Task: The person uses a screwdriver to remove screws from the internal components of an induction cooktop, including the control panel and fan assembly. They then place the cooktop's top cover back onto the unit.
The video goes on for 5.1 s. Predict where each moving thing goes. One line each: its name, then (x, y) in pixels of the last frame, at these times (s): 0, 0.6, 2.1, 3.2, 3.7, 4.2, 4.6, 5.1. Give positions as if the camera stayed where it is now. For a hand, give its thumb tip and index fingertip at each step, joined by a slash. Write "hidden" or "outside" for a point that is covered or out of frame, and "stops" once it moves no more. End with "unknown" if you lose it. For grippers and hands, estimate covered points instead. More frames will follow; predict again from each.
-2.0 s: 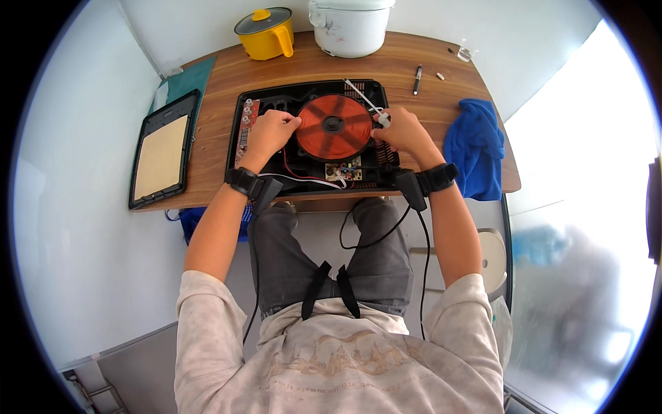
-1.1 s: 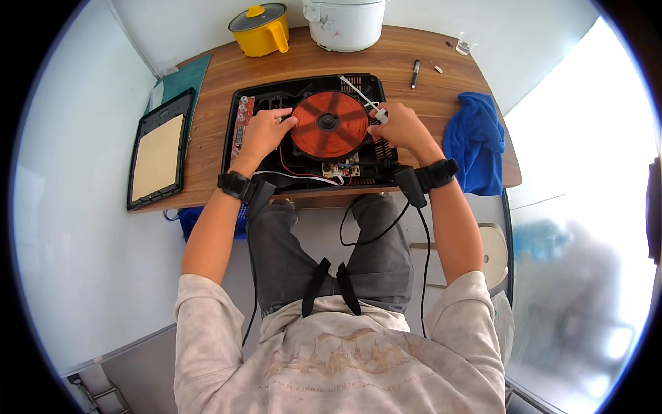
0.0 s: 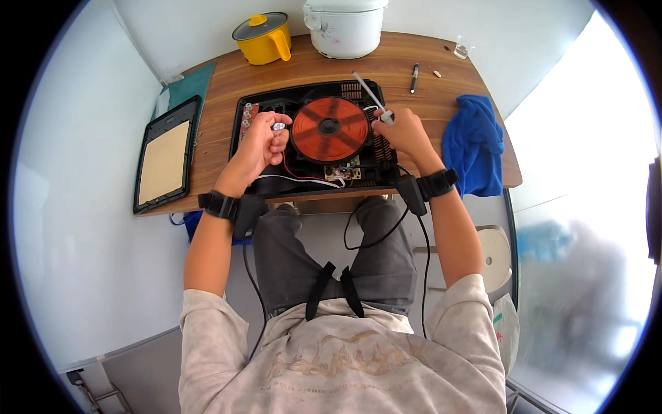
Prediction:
grey-handled screwdriver: (384, 111) (332, 213) (346, 196) (426, 180) (434, 172) (402, 135) (376, 127) (369, 127)
left hand: (275, 111)/(289, 124) (315, 186)/(332, 204) (325, 180)/(331, 179) (357, 157)/(365, 137) (357, 159)/(365, 138) stops
right hand: (374, 122)/(378, 120) (323, 222)/(327, 209) (339, 210)/(341, 203) (402, 189)/(404, 189) (409, 180)/(407, 177) (388, 150)/(391, 144) (374, 142)/(377, 130) (370, 142)/(370, 128)

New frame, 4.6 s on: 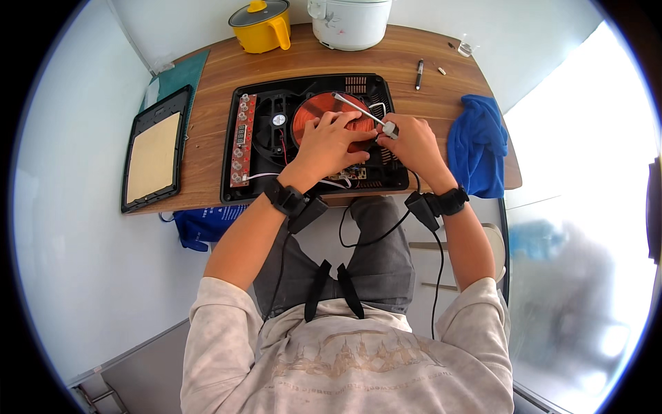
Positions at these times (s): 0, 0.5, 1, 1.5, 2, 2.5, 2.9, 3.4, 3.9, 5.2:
grey-handled screwdriver: (384, 124) (376, 124) (382, 132) (382, 128) (381, 127) (377, 129) (377, 130) (380, 128) (378, 127) (403, 125)
right hand: (381, 140)/(384, 128) (376, 140)/(377, 125) (382, 141)/(384, 137) (380, 140)/(384, 133) (379, 141)/(381, 133) (382, 143)/(381, 133) (379, 142)/(382, 132) (381, 143)/(380, 134) (379, 140)/(381, 130) (417, 140)/(417, 120)

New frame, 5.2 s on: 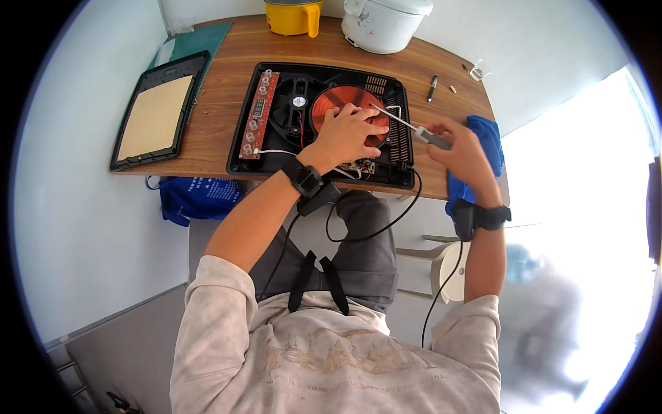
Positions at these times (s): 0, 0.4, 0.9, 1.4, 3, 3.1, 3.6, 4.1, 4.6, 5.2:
grey-handled screwdriver: (417, 130) (440, 146) (435, 147) (434, 152) (418, 133) (418, 133) (421, 123) (419, 126) (416, 118) (416, 117)
right hand: (429, 146)/(430, 128) (457, 159)/(453, 141) (453, 160)/(447, 141) (450, 159)/(444, 143) (429, 131)/(431, 115) (431, 130)/(431, 113) (442, 123)/(439, 107) (431, 121)/(442, 112) (432, 104)/(438, 93) (430, 108)/(430, 97)

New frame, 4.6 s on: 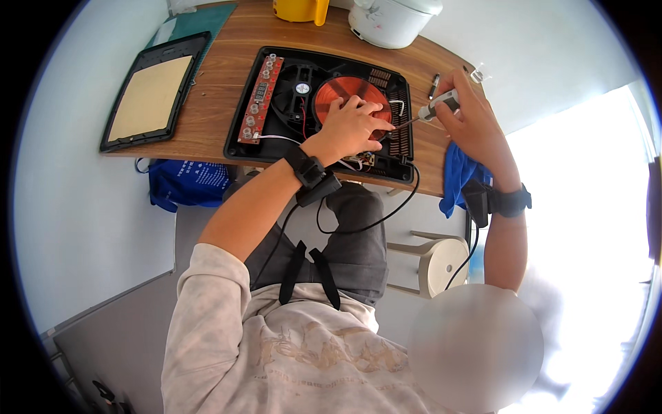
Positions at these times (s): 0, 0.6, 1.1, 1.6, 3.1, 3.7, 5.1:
grey-handled screwdriver: (423, 115) (422, 114) (426, 113) (420, 111) (441, 119) (442, 124) (424, 114)
right hand: (440, 102)/(446, 92) (437, 106)/(438, 95) (436, 94)/(449, 92) (432, 100)/(436, 88) (457, 113)/(462, 107) (462, 119)/(463, 113) (441, 102)/(444, 87)

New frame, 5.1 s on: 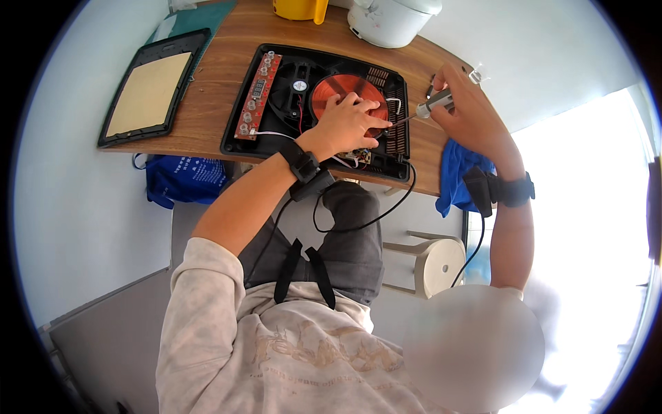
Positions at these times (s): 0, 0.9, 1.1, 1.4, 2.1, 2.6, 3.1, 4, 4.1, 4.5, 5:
grey-handled screwdriver: (421, 112) (415, 104) (409, 102) (412, 103) (420, 105) (420, 106) (424, 112) (418, 108) (416, 107) (431, 126) (435, 128)
left hand: (373, 145)/(387, 127) (373, 145)/(384, 114) stops
right hand: (438, 100)/(441, 86) (423, 74)/(434, 72) (424, 82)/(426, 65) (436, 83)/(429, 64) (428, 78)/(441, 81) (438, 96)/(440, 89) (437, 87)/(451, 90) (424, 92)/(438, 90) (422, 92)/(440, 94) (445, 122)/(453, 119) (454, 128)/(455, 121)

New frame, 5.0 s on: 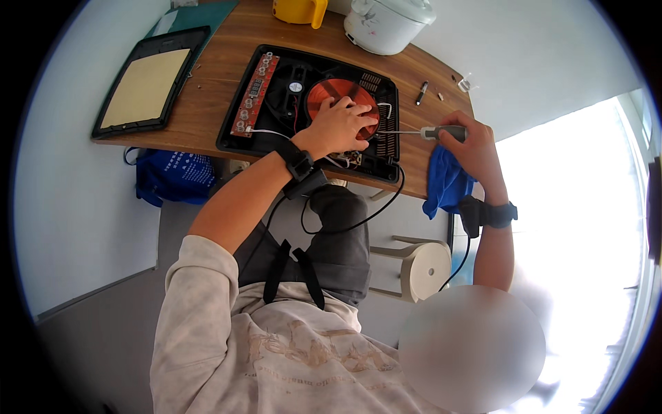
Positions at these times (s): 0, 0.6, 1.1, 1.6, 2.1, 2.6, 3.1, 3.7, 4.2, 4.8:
grey-handled screwdriver: (425, 132) (427, 128) (428, 127) (427, 130) (427, 129) (419, 113) (415, 104) (412, 112) stops
right hand: (443, 133)/(445, 126) (447, 131)/(445, 120) (449, 134)/(446, 122) (448, 137)/(445, 125) (448, 136)/(445, 125) (437, 112)/(434, 103) (429, 97)/(425, 89) (414, 95)/(424, 104) (424, 102)/(430, 91) (416, 96)/(435, 98)

